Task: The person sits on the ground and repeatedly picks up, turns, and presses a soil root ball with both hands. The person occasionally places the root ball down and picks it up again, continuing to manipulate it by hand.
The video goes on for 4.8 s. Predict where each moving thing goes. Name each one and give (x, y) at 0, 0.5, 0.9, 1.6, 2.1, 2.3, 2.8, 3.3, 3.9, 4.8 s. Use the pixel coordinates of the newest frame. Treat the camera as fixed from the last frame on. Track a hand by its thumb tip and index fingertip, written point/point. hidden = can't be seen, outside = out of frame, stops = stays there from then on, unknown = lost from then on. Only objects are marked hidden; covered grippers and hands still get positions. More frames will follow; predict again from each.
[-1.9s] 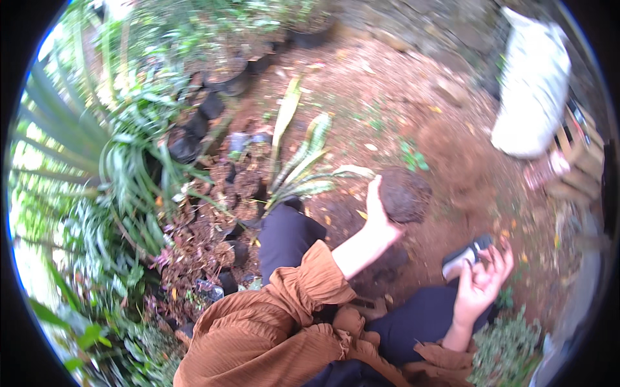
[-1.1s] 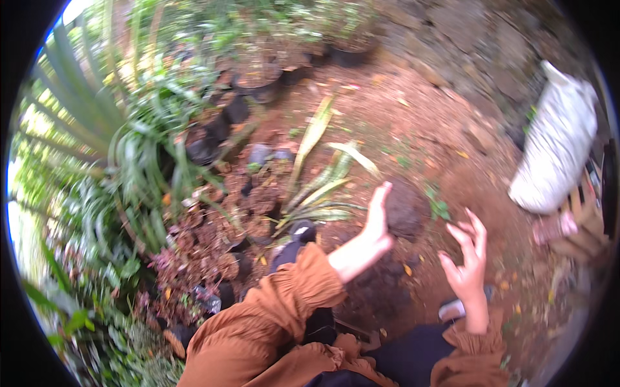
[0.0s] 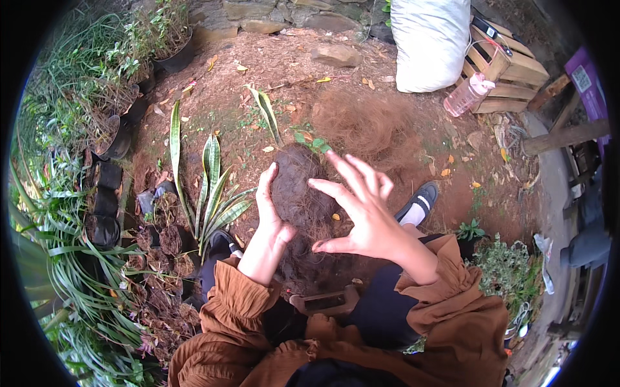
soil root ball with snake plant leaf: (301, 186) (306, 188) (299, 191) (294, 179) (206, 186) (195, 189) (210, 180) (240, 177) stops
left hand: (270, 163)/(297, 159) (266, 165)/(301, 157) (257, 169)/(298, 151) (248, 164)/(289, 144) (167, 189)/(188, 158) (159, 196)/(178, 168) (175, 181)/(195, 167) (199, 168)/(223, 159) (198, 169)/(221, 158) (194, 167)/(218, 157)
right hand: (314, 247)/(318, 175) (331, 243)/(338, 170) (329, 249)/(328, 188) (339, 223)/(331, 162) (343, 234)/(338, 227) (319, 270)/(314, 264) (332, 262)/(337, 249) (324, 230)/(328, 215) (318, 265)/(321, 252) (334, 253)/(338, 251)

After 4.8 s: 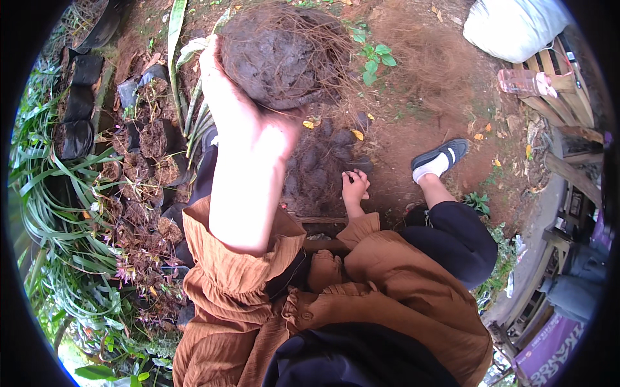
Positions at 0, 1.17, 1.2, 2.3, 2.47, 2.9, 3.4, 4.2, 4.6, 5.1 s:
soil root ball with snake plant leaf: (281, 58) (347, 63) (349, 63) (393, 95) (393, 95) (397, 95) (382, 89) (375, 78) (376, 79) (372, 75)
left hand: (212, 31)/(252, 24) (292, 31)/(337, 32) (297, 29)/(341, 31) (366, 46)/(392, 53) (368, 51)/(392, 57) (373, 50)/(398, 59) (345, 59)/(381, 53) (351, 57)/(395, 50) (397, 65)/(402, 61) (385, 62)/(399, 62)
right hand: (342, 174)/(346, 172) (411, 194)/(412, 178) (416, 196)/(418, 177) (447, 160)/(440, 119) (442, 164)/(434, 123) (448, 165)/(448, 134) (439, 170)/(443, 131) (448, 164)/(459, 128) (442, 179)/(450, 142) (445, 171)/(460, 145)

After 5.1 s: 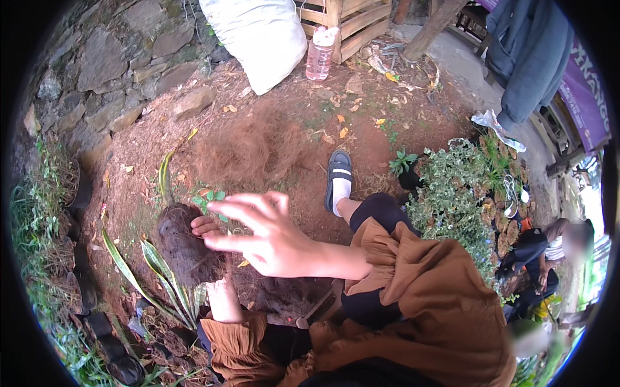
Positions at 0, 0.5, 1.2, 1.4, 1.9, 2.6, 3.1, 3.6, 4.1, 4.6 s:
soil root ball with snake plant leaf: (189, 244) (174, 248) (171, 265) (168, 270) (170, 281) (205, 228) (220, 221) (211, 234) (218, 223) (216, 231)
left hand: (189, 229)/(189, 225) (145, 258)/(159, 225) (141, 271)/(155, 256) (140, 276)/(155, 262) (141, 285)/(153, 272) (172, 229)/(190, 211) (189, 219)/(210, 200) (185, 232)/(204, 210) (183, 227)/(204, 203) (180, 235)/(200, 209)
right hand: (244, 249)/(212, 246) (307, 231)/(295, 220) (310, 282)/(306, 278) (297, 282)/(296, 275) (286, 282)/(290, 279) (309, 272)/(306, 271) (263, 202)/(254, 200) (243, 248)/(217, 235) (240, 249)/(217, 222) (240, 258)/(218, 222)

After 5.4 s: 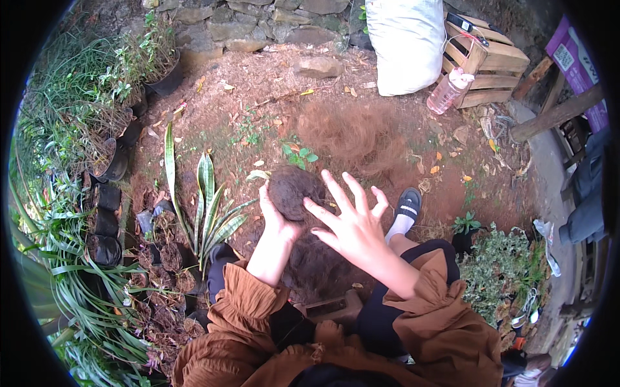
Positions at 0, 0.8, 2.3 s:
soil root ball with snake plant leaf: (294, 193) (290, 190) (306, 199)
left hand: (261, 182)/(290, 171) (257, 179)/(286, 171) (276, 175)/(304, 173)
right hand: (317, 234)/(309, 203) (298, 239)/(288, 204) (314, 239)/(319, 192)

